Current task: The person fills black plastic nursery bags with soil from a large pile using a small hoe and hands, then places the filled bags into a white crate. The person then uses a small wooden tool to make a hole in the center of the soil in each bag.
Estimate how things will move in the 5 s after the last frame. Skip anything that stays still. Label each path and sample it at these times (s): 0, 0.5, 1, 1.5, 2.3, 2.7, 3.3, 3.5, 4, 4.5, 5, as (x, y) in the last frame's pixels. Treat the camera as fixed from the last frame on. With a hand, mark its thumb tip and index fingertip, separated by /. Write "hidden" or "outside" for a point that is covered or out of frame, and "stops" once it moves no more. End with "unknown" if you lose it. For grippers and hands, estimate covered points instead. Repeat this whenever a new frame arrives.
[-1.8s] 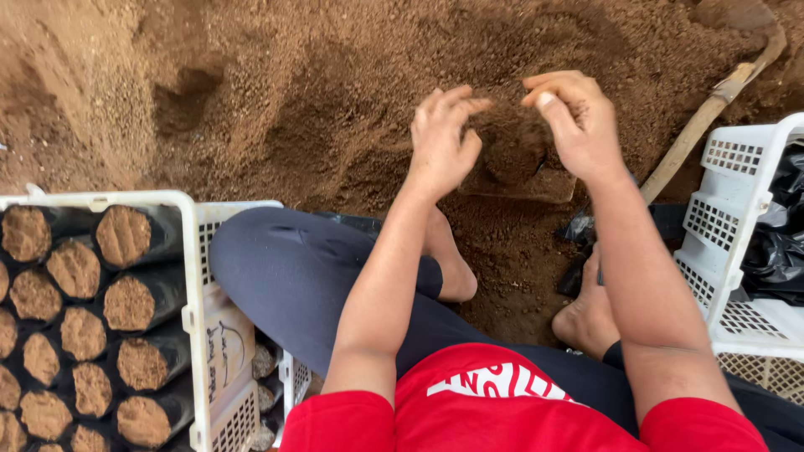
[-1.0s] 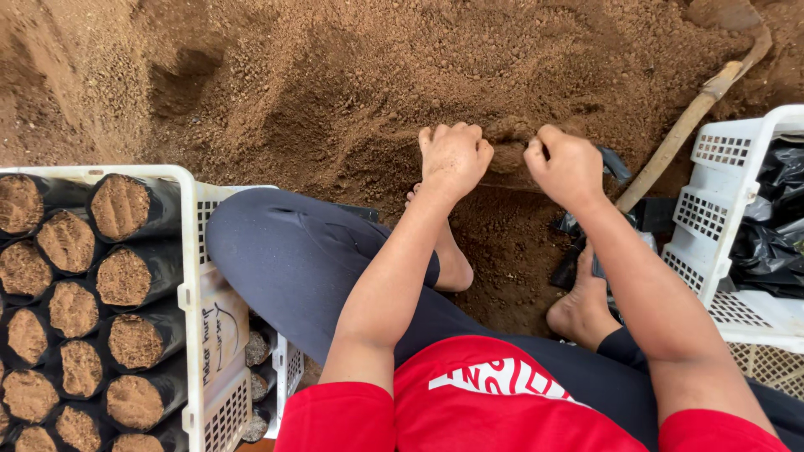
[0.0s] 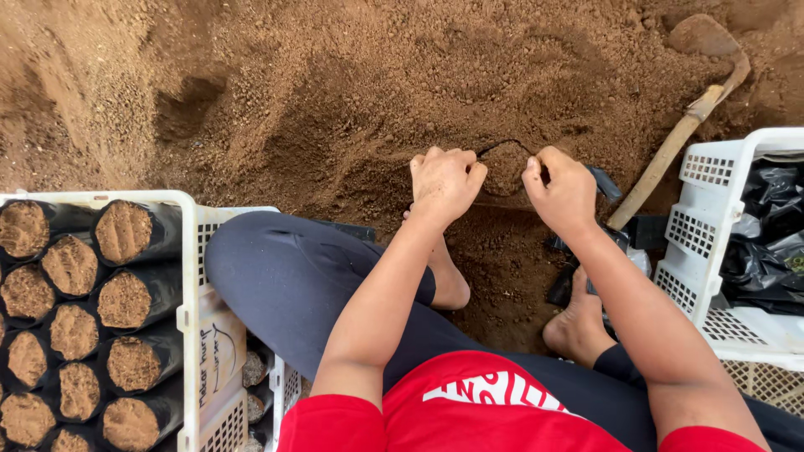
black nursery bag filled with soil: (505, 169) (656, 145) outside outside outside outside hidden hidden hidden hidden hidden
black plastic nursery bag: (603, 183) (603, 183) (603, 183) (603, 183) (603, 183) (603, 183) (603, 183) (603, 183) (603, 183) (653, 167) (761, 131)
left hand: (480, 164)/(471, 171) (621, 129)/(590, 140) outside outside (775, 200)/(748, 214) (796, 203)/(769, 215) (634, 216)/(636, 206) (590, 257)/(587, 234) (407, 253)/(404, 231) (596, 207)/(582, 178) (720, 143)/(718, 109)
right hand: (529, 162)/(537, 164) (698, 146)/(692, 138) outside outside outside outside outside (713, 140)/(722, 99) (709, 123)/(708, 110) (669, 179)/(670, 176) outside/(782, 135)

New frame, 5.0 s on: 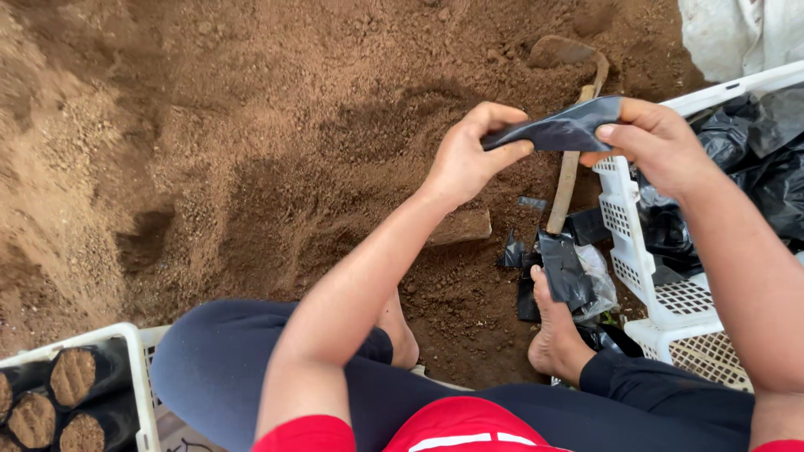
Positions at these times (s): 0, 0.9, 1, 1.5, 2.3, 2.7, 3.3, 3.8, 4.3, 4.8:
black plastic nursery bag: (560, 129) (509, 139) (500, 129) (516, 140) (496, 145) (492, 136) (501, 159) (498, 161) (492, 148) (442, 182)
left hand: (526, 148)/(520, 122) (497, 130)/(489, 131) (480, 125)/(469, 123) (494, 146)/(470, 137) (480, 156)/(474, 149) (468, 150)/(456, 128) (479, 159)/(463, 161) (479, 161)/(460, 174) (474, 154)/(461, 139) (426, 148)/(437, 133)
right hand: (606, 134)/(587, 126) (535, 126)/(523, 140) (527, 130)/(530, 141) (526, 149)/(547, 142) (503, 167)/(517, 157) (497, 160)/(534, 138) (515, 154)/(530, 166) (513, 156)/(525, 166) (515, 147)/(530, 145) (553, 141)/(547, 138)

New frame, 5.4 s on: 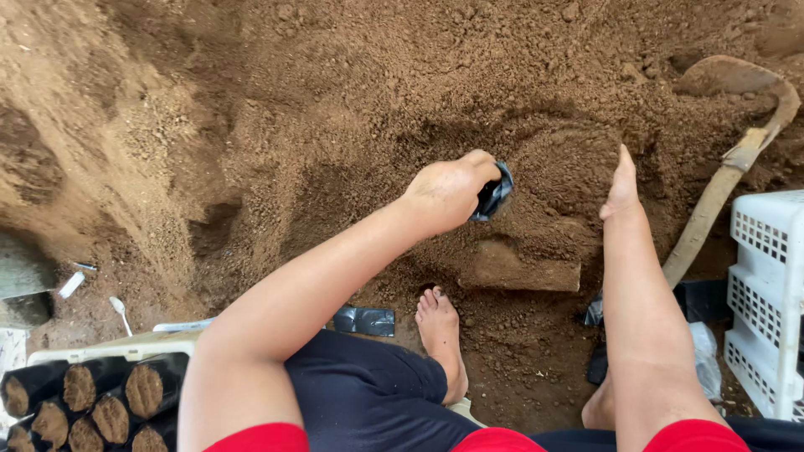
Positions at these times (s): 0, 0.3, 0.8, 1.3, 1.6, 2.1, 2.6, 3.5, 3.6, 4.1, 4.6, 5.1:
black plastic nursery bag: (494, 191) (498, 170) (505, 174) (514, 180) (522, 226) (520, 231) (527, 234) (514, 239) (515, 243) (511, 245) (509, 242) (517, 263)
crumpled dirty black plastic scrap: hidden hidden hidden (587, 185) (593, 172) (639, 308) stops
left hand: (470, 195)/(491, 179) (474, 169)/(483, 153) (486, 191)/(497, 158) (485, 208)/(511, 163) (497, 247)/(518, 204) (499, 229)/(518, 205) (497, 236)/(526, 219) (497, 249)/(475, 237) (499, 245)/(474, 236) (493, 242)/(484, 247) (461, 219)/(492, 224) (429, 228)/(497, 242)
right hand: (625, 140)/(617, 148) (610, 126)/(586, 127) (563, 135)/(544, 131) (600, 162)/(607, 145) (603, 172)/(612, 161) (599, 212)/(611, 185) (583, 165)/(572, 172) (555, 159)/(550, 164) (578, 150)/(569, 171) (516, 243)/(518, 226) (494, 265)/(510, 254) (524, 273)/(530, 275)

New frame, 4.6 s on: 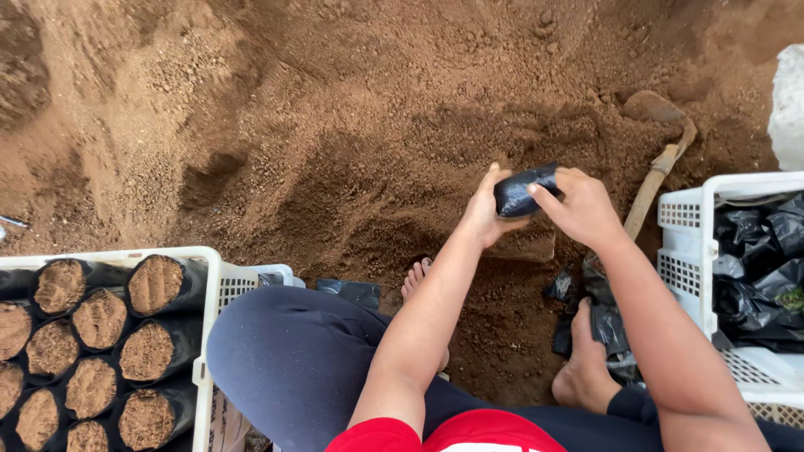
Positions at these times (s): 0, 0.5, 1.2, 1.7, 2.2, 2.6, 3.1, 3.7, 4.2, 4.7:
black plastic nursery bag: (528, 191) (552, 187) (580, 201) (592, 202) (596, 202) (614, 191) (549, 222) (518, 211) (518, 211) (509, 216)
left hand: (492, 168)/(513, 177) (492, 149)/(546, 162) (516, 166)/(561, 157) (523, 159)/(588, 173) (522, 163)/(587, 174) (534, 175)/(570, 180) (495, 197)/(491, 191) (480, 134)/(457, 130) (528, 148)/(523, 147) (495, 217)/(494, 209)
right hand: (533, 190)/(541, 186) (573, 178)/(572, 185) (595, 202)/(592, 201) (601, 230)/(618, 232) (600, 220)/(603, 212) (647, 190)/(667, 193) (563, 225)/(569, 215) (555, 137)/(558, 141) (588, 131)/(564, 134) (554, 138)/(539, 157)

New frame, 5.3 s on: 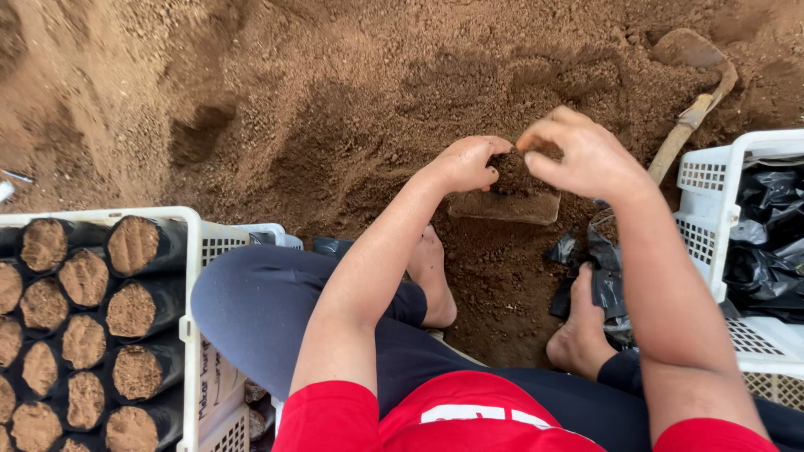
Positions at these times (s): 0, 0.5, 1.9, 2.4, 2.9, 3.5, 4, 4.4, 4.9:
black plastic nursery bag: (513, 173) (503, 180) (511, 167) (530, 150) (504, 179) (526, 180) (526, 180) (509, 197) (519, 190)
left hand: (485, 177)/(504, 147) (483, 174)/(509, 148) (498, 161)/(475, 168) (504, 153)/(490, 172) (489, 174)/(478, 189) (518, 182)/(527, 164) (499, 185)/(505, 154) (501, 188)/(489, 189) (503, 183)/(496, 178)
right hand: (534, 164)/(527, 149) (518, 222)/(514, 194) (530, 164)/(545, 186) (559, 145)/(565, 161) (528, 174)/(542, 185) (584, 95)/(566, 97) (564, 119)/(556, 130) (516, 182)/(526, 187) (537, 185)/(544, 191)

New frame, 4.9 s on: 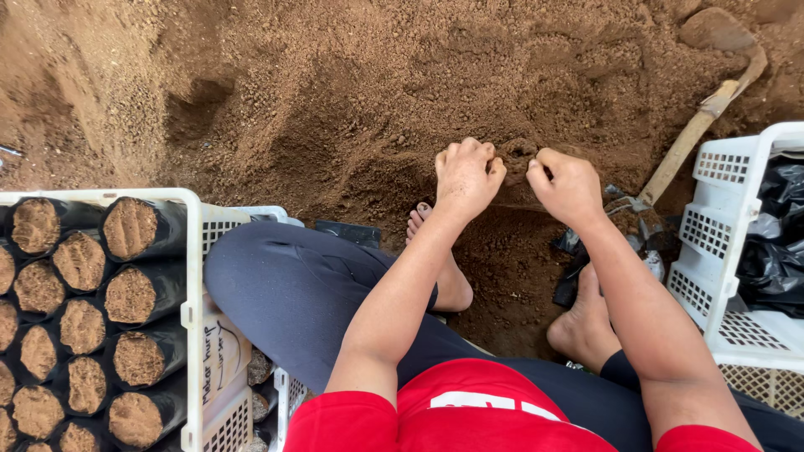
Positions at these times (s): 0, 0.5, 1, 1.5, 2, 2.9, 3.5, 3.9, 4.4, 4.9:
black plastic nursery bag: (516, 167) (528, 158) (514, 165) (532, 160) (475, 167) outside outside outside outside outside
left hand: (500, 160)/(493, 155) (500, 158)/(497, 151) (496, 169)/(491, 165) (550, 213)/(538, 122) (513, 208)/(478, 105) outside outside outside outside outside
right hand: (536, 162)/(543, 169) (550, 160)/(557, 171) (536, 168)/(542, 169) (584, 134)/(563, 139) (478, 213)/(452, 141) outside outside outside outside outside

